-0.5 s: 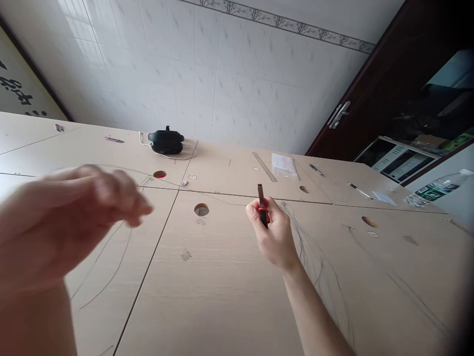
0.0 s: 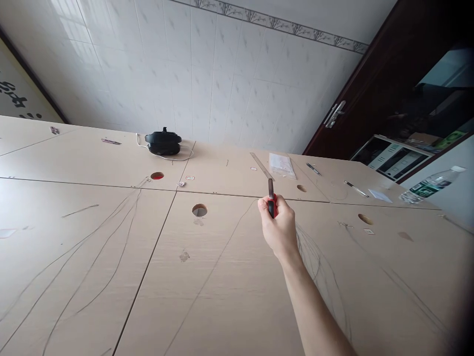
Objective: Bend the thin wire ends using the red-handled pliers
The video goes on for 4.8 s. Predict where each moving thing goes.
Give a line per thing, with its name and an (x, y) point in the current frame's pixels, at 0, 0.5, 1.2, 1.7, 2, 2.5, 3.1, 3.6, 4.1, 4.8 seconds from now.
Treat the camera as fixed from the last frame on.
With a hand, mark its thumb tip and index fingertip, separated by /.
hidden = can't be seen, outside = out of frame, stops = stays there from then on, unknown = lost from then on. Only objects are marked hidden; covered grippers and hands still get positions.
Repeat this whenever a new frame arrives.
red and black pliers: (272, 199) (253, 209) (246, 213) (243, 216) (249, 220) (262, 214) (267, 209) (261, 209) (242, 221) (246, 219)
thin wire: (215, 266) (222, 253) (227, 216) (211, 212) (214, 218) (241, 214) (245, 221) (236, 228) (216, 215) (229, 214)
right hand: (261, 200)/(263, 208) (241, 210)/(245, 219) (236, 213)/(239, 223) (231, 217)/(236, 227) (237, 220)/(241, 227) (248, 213)/(251, 223) (253, 207)/(257, 218) (248, 209)/(253, 220) (232, 221)/(237, 229) (236, 220)/(238, 225)

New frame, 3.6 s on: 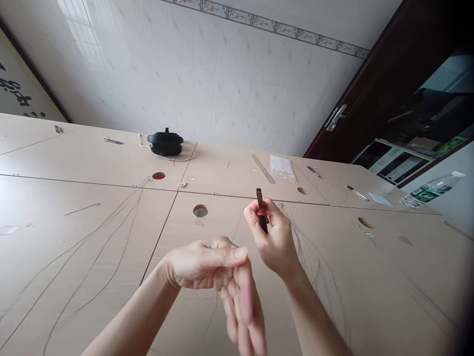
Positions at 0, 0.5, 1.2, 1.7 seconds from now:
red and black pliers: (262, 211) (243, 222) (248, 220) (247, 219)
thin wire: (237, 228) (218, 216) (231, 215) (232, 217)
left hand: (244, 249)/(236, 312) (180, 179)/(209, 176) (227, 204)/(221, 229) (228, 216)/(227, 225)
right hand: (249, 210)/(254, 221) (233, 222)/(238, 229) (237, 221)/(239, 226) (237, 219)/(239, 225)

